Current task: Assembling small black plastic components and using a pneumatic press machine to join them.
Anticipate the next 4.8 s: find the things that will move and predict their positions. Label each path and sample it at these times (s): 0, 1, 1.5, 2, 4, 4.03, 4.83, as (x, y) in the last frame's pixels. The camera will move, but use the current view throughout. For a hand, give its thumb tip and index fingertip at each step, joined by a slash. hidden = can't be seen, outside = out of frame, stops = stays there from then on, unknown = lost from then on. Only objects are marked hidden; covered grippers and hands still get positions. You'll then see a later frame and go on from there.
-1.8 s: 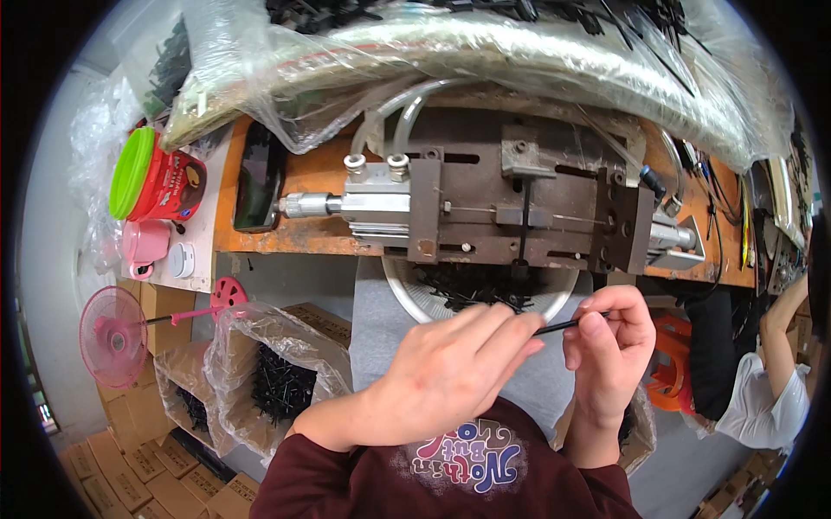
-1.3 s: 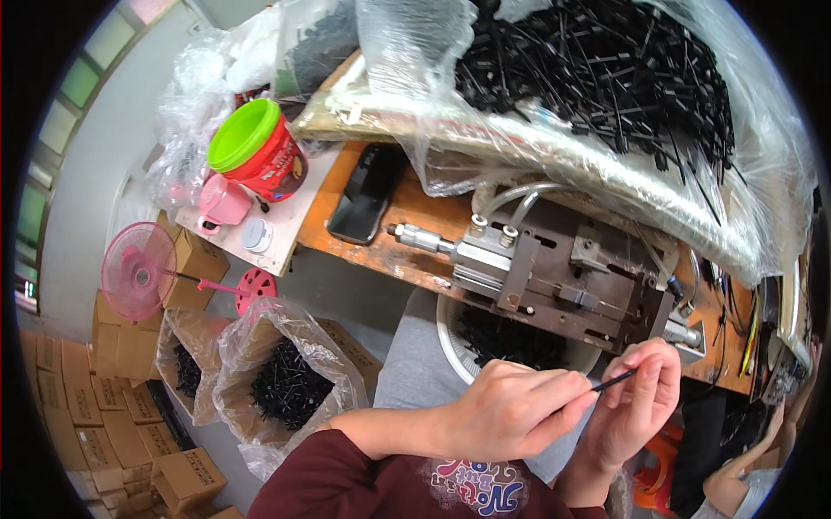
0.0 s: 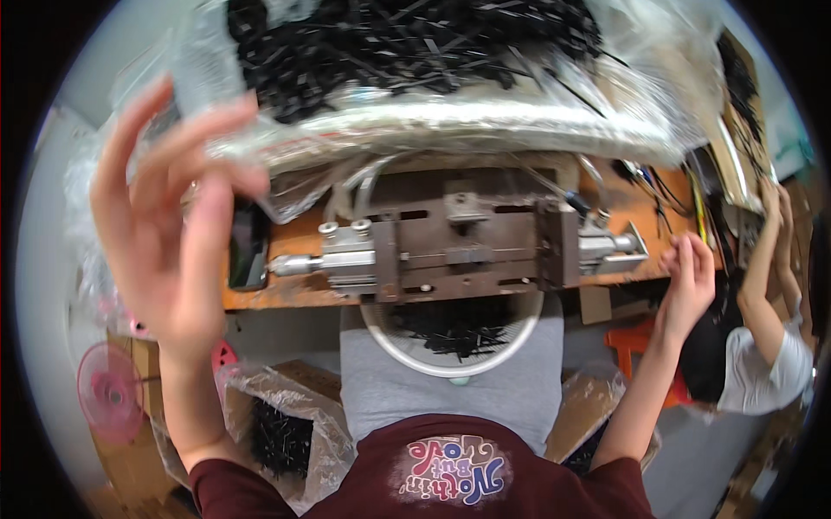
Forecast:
black plastic stick: hidden (523, 350) (496, 360) (493, 372) (500, 344) (501, 343) (470, 260)
left hand: (213, 174)/(171, 73) (508, 373)/(522, 317) (486, 402)/(492, 373) (473, 411)/(485, 386) (479, 403)/(490, 380) (479, 402)/(490, 380) (474, 335)/(473, 310)
right hand: (684, 242)/(684, 235) (554, 335)/(548, 316) (540, 282)/(522, 294) (534, 299)/(517, 303) (508, 323)/(496, 315) (506, 325)/(496, 314) (583, 163)/(587, 152)

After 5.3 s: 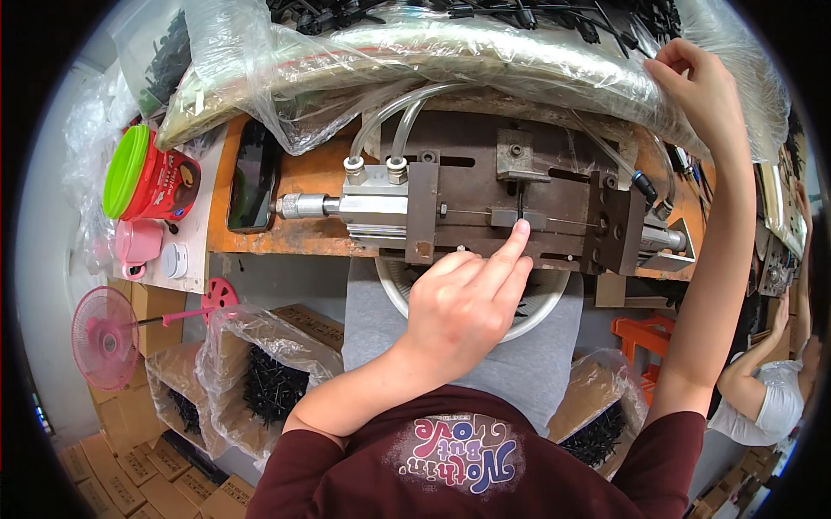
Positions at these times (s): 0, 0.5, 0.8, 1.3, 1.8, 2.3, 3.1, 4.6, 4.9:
black plastic stick: hidden (685, 135) (621, 182) (519, 219) (519, 209) hidden hidden hidden hidden
black plastic stick: hidden hidden hidden hidden hidden (515, 126) (519, 210) (520, 209) hidden
black plastic stick: hidden hidden hidden hidden hidden hidden hidden (635, 240) (570, 247)
left hand: (512, 286)/(519, 264) (509, 284)/(515, 267) (519, 293)/(523, 265) (531, 23)/(524, 0) (555, 2)/outside (494, 228)/(525, 176) (510, 288)/(516, 265) (503, 291)/(510, 265) (527, 253)/(526, 221)
right hand: (654, 64)/(667, 67) (677, 145)/(671, 95) (587, 244)/(615, 214) (511, 296)/(522, 281) (509, 286)/(520, 272) (577, 65)/(585, 42) (536, 20)/(537, 10) (577, 292)/(617, 246) (553, 299)/(567, 278)

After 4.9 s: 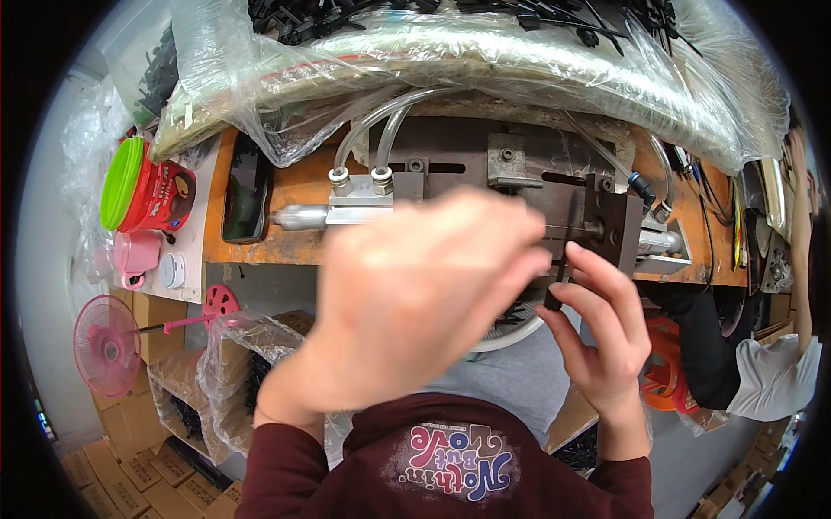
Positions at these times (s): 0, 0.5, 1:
black plastic stick: (565, 253) (512, 217) (513, 216)
left hand: (518, 262)/(516, 229) outside outside
right hand: (548, 307)/(562, 286) (512, 294)/(513, 274) (509, 302)/(514, 277)

